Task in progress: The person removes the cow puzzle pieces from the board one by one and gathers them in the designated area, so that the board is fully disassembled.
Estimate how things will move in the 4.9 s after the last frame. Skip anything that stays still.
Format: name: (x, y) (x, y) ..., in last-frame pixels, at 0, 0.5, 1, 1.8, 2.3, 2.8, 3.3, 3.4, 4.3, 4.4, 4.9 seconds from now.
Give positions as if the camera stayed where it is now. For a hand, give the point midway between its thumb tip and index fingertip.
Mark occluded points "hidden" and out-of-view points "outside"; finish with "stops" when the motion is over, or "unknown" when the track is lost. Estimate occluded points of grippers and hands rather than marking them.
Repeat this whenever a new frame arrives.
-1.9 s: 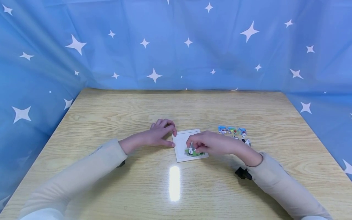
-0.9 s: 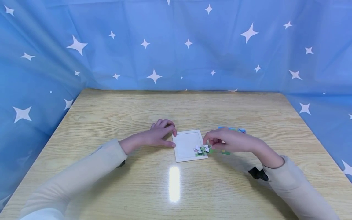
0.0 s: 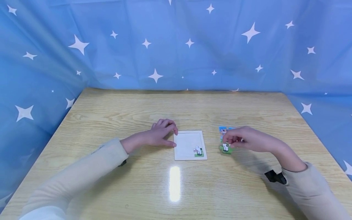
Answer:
green puzzle piece with cow legs: (225, 148) (233, 148) (236, 149) (237, 151) (238, 151) (237, 151) (236, 151) stops
right hand: (231, 147) (239, 147) (243, 148) (243, 149) (243, 149) (245, 149) (243, 149) (242, 150) (225, 150) (223, 150) (216, 150)

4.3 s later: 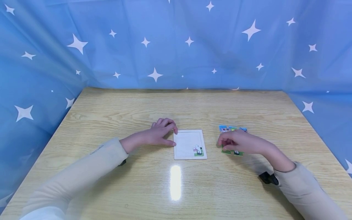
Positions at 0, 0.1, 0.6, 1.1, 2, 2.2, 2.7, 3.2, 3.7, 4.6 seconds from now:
corner puzzle piece with white calf: (199, 150) (199, 150) (199, 150) (199, 150) (198, 151) (198, 151) (198, 151) (198, 150) (198, 151) (210, 149)
right hand: (225, 150) (223, 150) (216, 149) (208, 150) (200, 154) (200, 153) (201, 154) (200, 152) (202, 152) (213, 149)

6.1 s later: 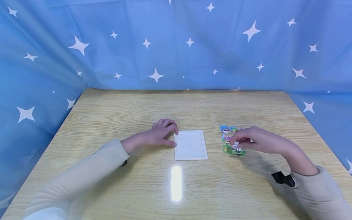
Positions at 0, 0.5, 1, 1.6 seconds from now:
corner puzzle piece with white calf: (236, 147) (244, 148) (251, 150) (254, 153)
right hand: (239, 147) (247, 146) (252, 147) (256, 150)

